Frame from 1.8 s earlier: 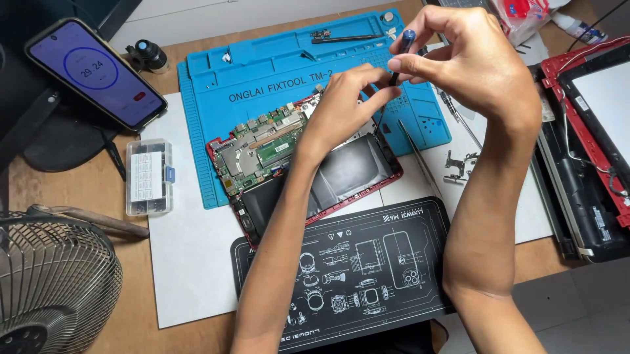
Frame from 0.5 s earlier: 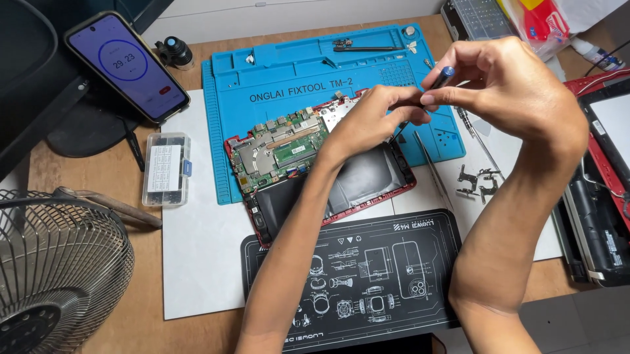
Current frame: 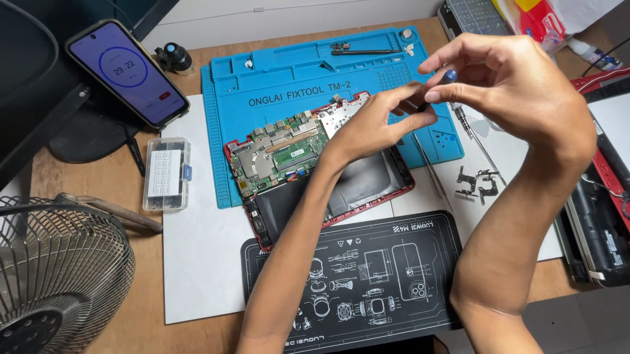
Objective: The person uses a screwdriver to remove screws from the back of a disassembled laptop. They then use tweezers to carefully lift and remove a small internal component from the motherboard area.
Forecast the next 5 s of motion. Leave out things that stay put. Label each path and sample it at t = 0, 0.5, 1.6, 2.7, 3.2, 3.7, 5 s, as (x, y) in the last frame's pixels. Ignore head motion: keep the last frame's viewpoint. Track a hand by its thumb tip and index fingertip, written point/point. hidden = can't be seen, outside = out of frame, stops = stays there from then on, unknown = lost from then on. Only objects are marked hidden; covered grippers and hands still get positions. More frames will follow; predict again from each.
blue-capped black screwdriver: (423, 106) (424, 116) (437, 103) (426, 94) (432, 82) (431, 88) (438, 89)
left hand: (436, 119)/(443, 104) (444, 123)/(447, 115) (439, 119)/(426, 117) (375, 130)/(376, 134) (267, 83)/(275, 89) (214, 88)/(222, 79) (281, 182)/(294, 179)
right hand: (425, 96)/(421, 73) (436, 98)/(437, 94) (431, 102)/(441, 88) (451, 73)/(451, 42) (466, 52)/(482, 8) (461, 57)/(479, 40) (471, 29)/(499, 16)

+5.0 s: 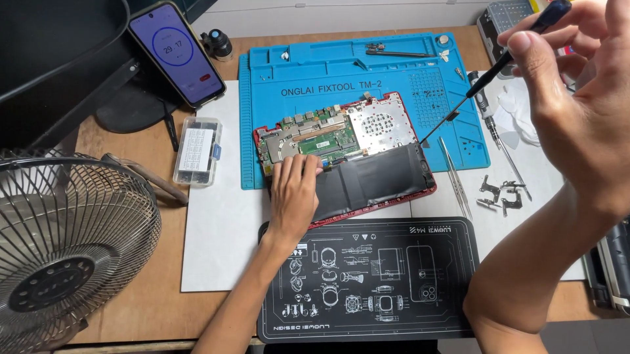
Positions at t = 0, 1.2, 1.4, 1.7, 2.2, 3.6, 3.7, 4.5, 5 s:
blue-capped black screwdriver: (475, 89) (375, 95) (357, 103) (334, 195) (496, 260) (549, 254) (546, 251) (439, 197) (445, 195)
flat black laptop battery: (352, 184) (344, 162) (341, 172) (374, 195) (470, 231) (553, 189) (550, 187) (539, 207) (539, 207)
left hand: (305, 171)/(317, 170) (267, 153)/(270, 155) (270, 153)/(272, 153) (309, 157)/(311, 158) (472, 188)/(481, 177) (505, 198)/(508, 186) (507, 199)/(509, 185) (267, 172)/(265, 159) (283, 161)/(278, 142)
right hand: (517, 32)/(548, 21) (378, 106)/(370, 91) (357, 114)/(352, 100) (323, 220)/(341, 171) (453, 283)/(485, 231) (519, 212)/(553, 210) (522, 210)/(552, 208) (424, 189)/(428, 168) (422, 185)/(428, 175)

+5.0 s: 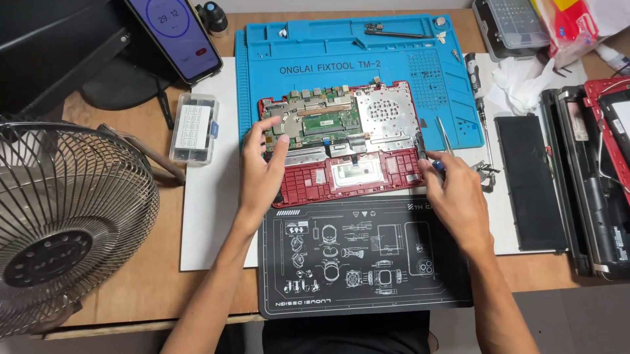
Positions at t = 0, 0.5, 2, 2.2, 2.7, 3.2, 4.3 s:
blue-capped black screwdriver: (443, 172) (476, 217) (219, 192) stops
metal tweezers: (447, 143) (447, 143) (447, 143) (447, 143) (447, 142) (422, 114) (358, 149)
left hand: (287, 136)/(282, 117) (279, 141)/(281, 131) (234, 126)/(236, 130) (263, 133)/(266, 136) (331, 146)/(330, 145) (317, 150)/(320, 145) (318, 151)/(322, 148)
right hand: (423, 161)/(427, 153) (451, 201)/(434, 198) (248, 245)/(244, 219) (385, 157)/(377, 152) (448, 152)/(451, 142) (410, 104)/(403, 94) (372, 158)/(359, 146)

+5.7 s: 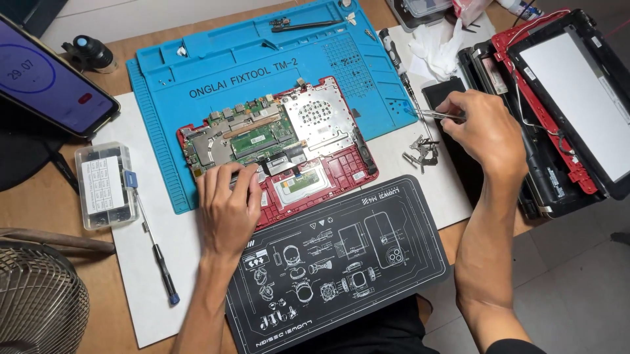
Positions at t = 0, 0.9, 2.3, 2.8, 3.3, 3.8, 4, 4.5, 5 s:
metal tweezers: (440, 115) (289, 162) (307, 193) (295, 188) (295, 184) (291, 180) (289, 179) (287, 180) (284, 177)
left hand: (252, 177)/(254, 167) (251, 177)/(254, 173) (262, 183)/(263, 174) (266, 184)/(266, 177) (264, 183)/(267, 174) (248, 178)/(256, 169) stops
right hand: (448, 124)/(443, 114) (301, 162)/(302, 156) (312, 182)/(309, 173) (312, 185)/(303, 175) (312, 183)/(302, 174) (309, 179)/(305, 173) (307, 180)/(305, 174) stops

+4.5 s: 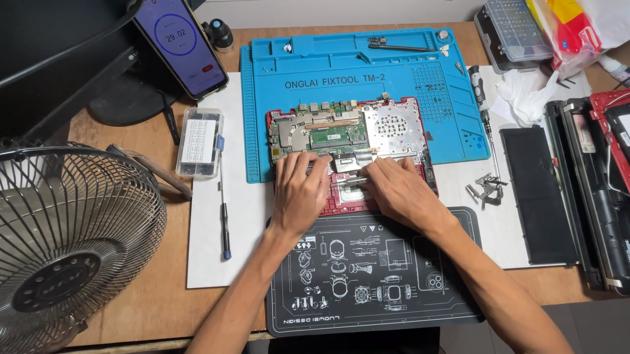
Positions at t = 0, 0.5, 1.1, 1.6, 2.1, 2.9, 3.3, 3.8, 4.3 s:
metal tweezers: (354, 180) (352, 176) (351, 176) (351, 176) (358, 175) (388, 170) (385, 170) stops
right hand: (369, 186)/(371, 179) (367, 185)/(369, 178) (366, 186)/(369, 179) (368, 185)/(371, 181) (370, 184)/(377, 177) (396, 172)/(408, 166) (391, 173)/(399, 170) stops

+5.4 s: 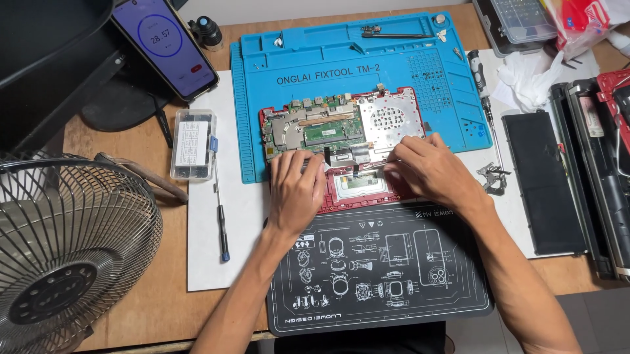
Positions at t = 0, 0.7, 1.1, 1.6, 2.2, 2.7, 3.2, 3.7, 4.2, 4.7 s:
metal tweezers: (380, 165) (377, 164) (395, 154) (511, 157) (529, 161) (494, 149) (346, 154) (339, 185) (341, 183) (317, 171)
thin black ribbon cable: (341, 165) (340, 164) (351, 147) (480, 132) (505, 135) (494, 140) stops
left hand: (320, 165)/(323, 162) (318, 166)/(322, 163) (320, 167)/(326, 161) (351, 190)/(361, 176) (355, 188)/(361, 181) (350, 190)/(354, 174) (291, 171)/(300, 163) (252, 171)/(267, 159) (268, 173)/(277, 160) (273, 168)/(277, 166)
right hand: (388, 167)/(394, 165) (387, 166)/(394, 165) (406, 157)/(412, 157) (525, 161)/(537, 171) (543, 168)/(545, 178) (489, 158)/(509, 159) (361, 161)/(357, 152) (352, 188)/(344, 176) (349, 185)/(341, 177) (328, 187)/(325, 181)

